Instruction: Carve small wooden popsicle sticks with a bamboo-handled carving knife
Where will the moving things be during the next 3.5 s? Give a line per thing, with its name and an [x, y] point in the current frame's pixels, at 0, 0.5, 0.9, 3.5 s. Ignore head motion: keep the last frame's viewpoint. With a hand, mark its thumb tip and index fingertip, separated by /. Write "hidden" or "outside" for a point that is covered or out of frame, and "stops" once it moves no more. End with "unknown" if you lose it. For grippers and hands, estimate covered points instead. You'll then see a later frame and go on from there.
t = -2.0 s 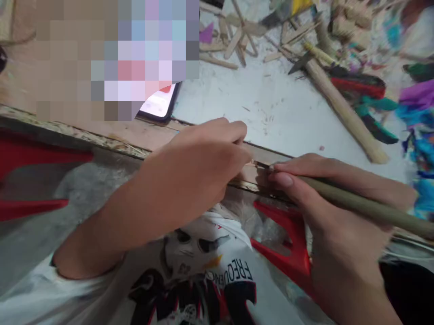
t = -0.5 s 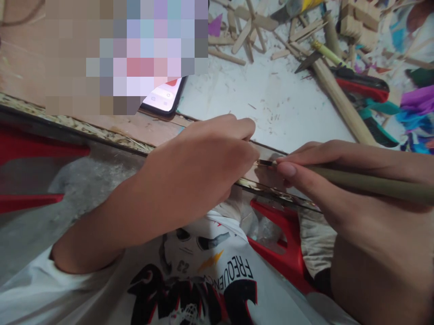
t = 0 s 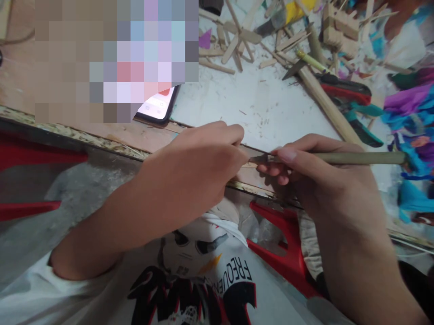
bamboo-handled carving knife: [336, 158] [347, 177] [353, 175] [315, 150]
left hand: [223, 161]/[221, 180] [227, 162]/[232, 176] [223, 161]/[235, 177] [234, 154]/[237, 165]
right hand: [272, 150]/[278, 158] [268, 162]/[274, 165] [277, 161]/[280, 170] [268, 148]/[267, 160]

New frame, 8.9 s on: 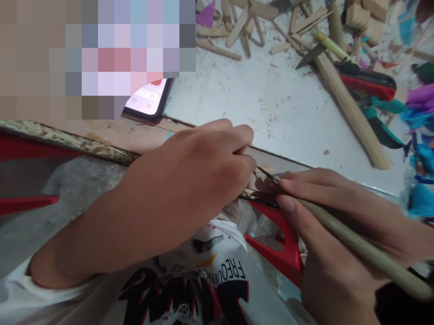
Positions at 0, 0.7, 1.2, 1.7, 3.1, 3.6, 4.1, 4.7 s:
bamboo-handled carving knife: hidden hidden [351, 224] [349, 223] [317, 279] [341, 247] [343, 222] [341, 218]
left hand: [236, 165]/[234, 184] [235, 165]/[240, 178] [239, 163]/[243, 180] [233, 163]/[242, 178] [236, 168]/[230, 189] [235, 165]/[239, 181] [242, 168]/[234, 186] [240, 168]/[230, 189]

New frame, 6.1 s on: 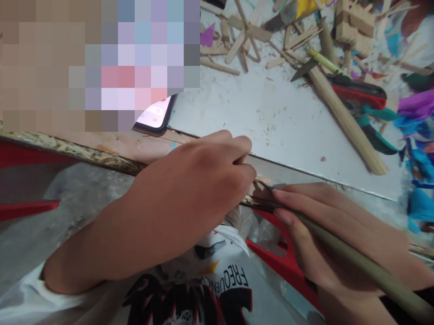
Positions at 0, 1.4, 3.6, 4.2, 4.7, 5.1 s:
bamboo-handled carving knife: [344, 253] [352, 246] hidden [365, 197] [350, 204] [359, 205]
left hand: [232, 176]/[234, 194] [230, 175]/[235, 192] [233, 178]/[232, 191] [230, 172]/[238, 183] [227, 168]/[232, 187] [228, 171]/[233, 188]

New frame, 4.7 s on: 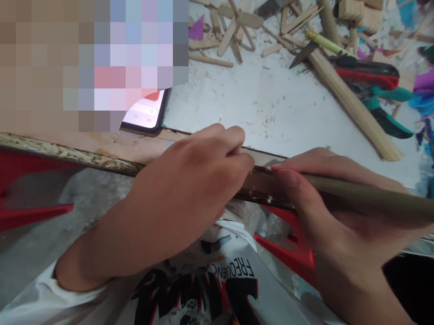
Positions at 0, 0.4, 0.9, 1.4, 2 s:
bamboo-handled carving knife: [353, 193] [361, 193] [367, 203] [387, 224] [390, 228]
left hand: [224, 164]/[231, 182] [225, 166]/[232, 183] [227, 168]/[235, 180] [224, 171]/[235, 179] [226, 171]/[240, 176]
right hand: [273, 183]/[275, 179] [286, 178]/[290, 174] [275, 182]/[275, 182] [283, 186]/[283, 180] [282, 188]/[284, 180]

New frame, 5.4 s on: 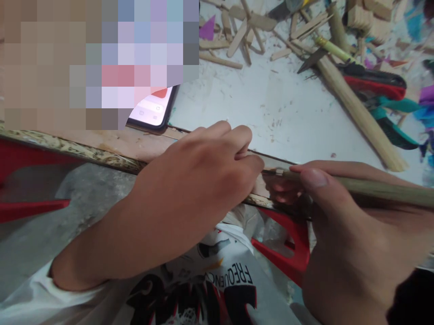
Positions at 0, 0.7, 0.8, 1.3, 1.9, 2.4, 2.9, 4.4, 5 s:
left hand: [234, 169]/[235, 182] [232, 167]/[240, 179] [233, 167]/[242, 178] [236, 167]/[246, 178] unknown
right hand: [295, 170]/[306, 170] [299, 172]/[309, 173] [295, 173]/[306, 173] [320, 180]/[324, 170] [413, 128]/[394, 89] [385, 7]/outside unknown

